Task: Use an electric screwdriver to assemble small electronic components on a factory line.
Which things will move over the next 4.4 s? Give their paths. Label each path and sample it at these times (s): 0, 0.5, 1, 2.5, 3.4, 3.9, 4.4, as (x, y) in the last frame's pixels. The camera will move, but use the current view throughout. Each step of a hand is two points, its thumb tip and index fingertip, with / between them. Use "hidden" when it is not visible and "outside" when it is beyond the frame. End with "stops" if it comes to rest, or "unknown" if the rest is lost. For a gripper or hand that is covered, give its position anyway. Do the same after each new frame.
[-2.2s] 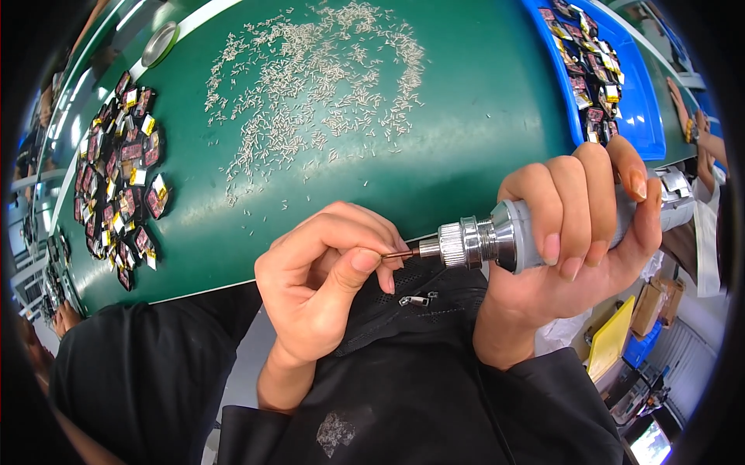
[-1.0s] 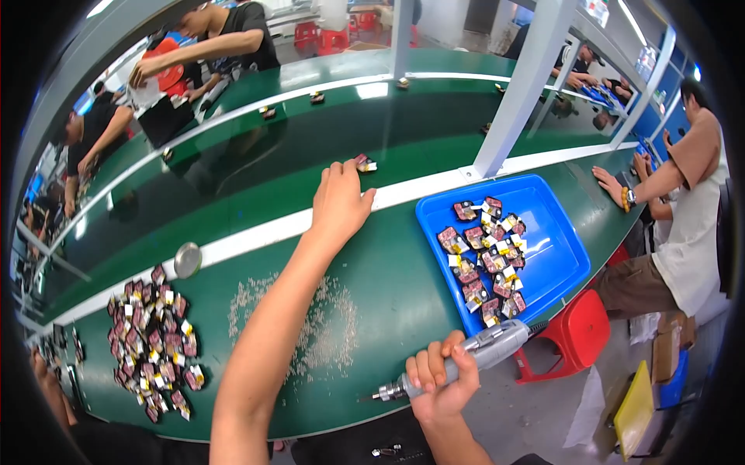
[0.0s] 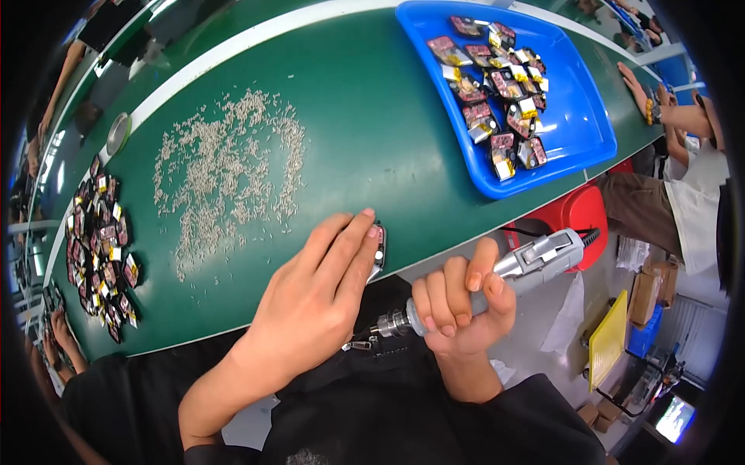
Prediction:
grey electric screwdriver: (483, 288) (451, 279) (516, 237) (507, 204) (467, 220) (463, 222) (458, 225)
small black circuit module with battery: (377, 246) (379, 245) (367, 246) (138, 233) hidden hidden hidden
left hand: (349, 276)/(367, 233) (355, 273)/(366, 238) (357, 290)/(368, 248) (183, 237)/(161, 196) (172, 189)/(170, 181) (157, 182)/(151, 187) (237, 246)/(232, 244)
right hand: (498, 274)/(478, 283) (445, 261)/(428, 273) (613, 200)/(548, 220) (538, 176)/(521, 180) (492, 193)/(474, 201) unknown

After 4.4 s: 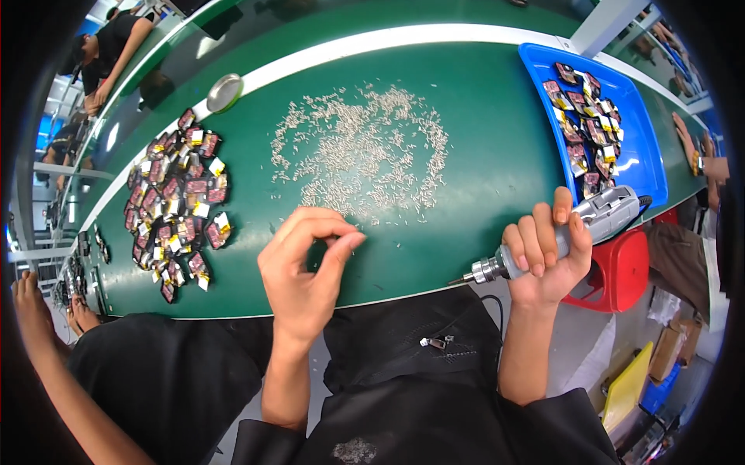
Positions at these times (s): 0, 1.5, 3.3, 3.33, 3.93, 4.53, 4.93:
grey electric screwdriver: (553, 241) (557, 263) (569, 261) (567, 267) (530, 289) (587, 279) (595, 231)
small black circuit module with battery: hidden hidden (486, 215) (483, 230) (485, 240) (489, 251) (492, 257)
tiny silver screw: (361, 236) (447, 284) (472, 296) (469, 303) hidden hidden (503, 242)
left hand: (350, 232)/(347, 229) (442, 282)/(433, 285) (462, 235)/(492, 192) (457, 257)/(488, 212) (459, 255)/(474, 227) (457, 273)/(476, 239) (460, 276)/(477, 245)
right hand: (581, 216)/(567, 221) (624, 230)/(602, 238) (584, 257)/(569, 263) (582, 263)/(568, 269) (519, 287)/(511, 292) (606, 278)/(589, 288) (659, 191)/(627, 204)

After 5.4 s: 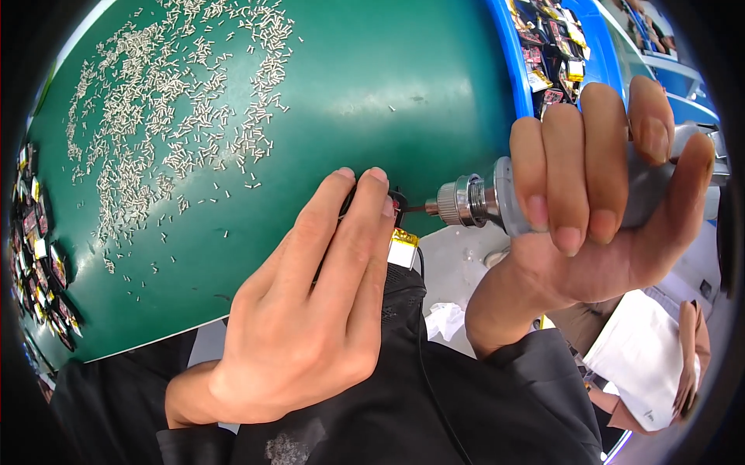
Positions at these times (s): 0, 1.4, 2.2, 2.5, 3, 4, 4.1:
grey electric screwdriver: (582, 192) (568, 228) (572, 189) (521, 188) (517, 195) (520, 329) (520, 337)
small black circuit module with battery: (398, 227) (401, 224) (41, 292) hidden hidden hidden hidden
left hand: (352, 254)/(369, 205) (350, 255)/(377, 205) (57, 298)/(25, 283) unknown
right hand: (707, 161)/(660, 154) (712, 183)/(639, 216) (631, 170)/(611, 171) (559, 147)/(542, 161) (556, 158)/(539, 168) (655, 278)/(628, 305) (659, 291)/(633, 321)

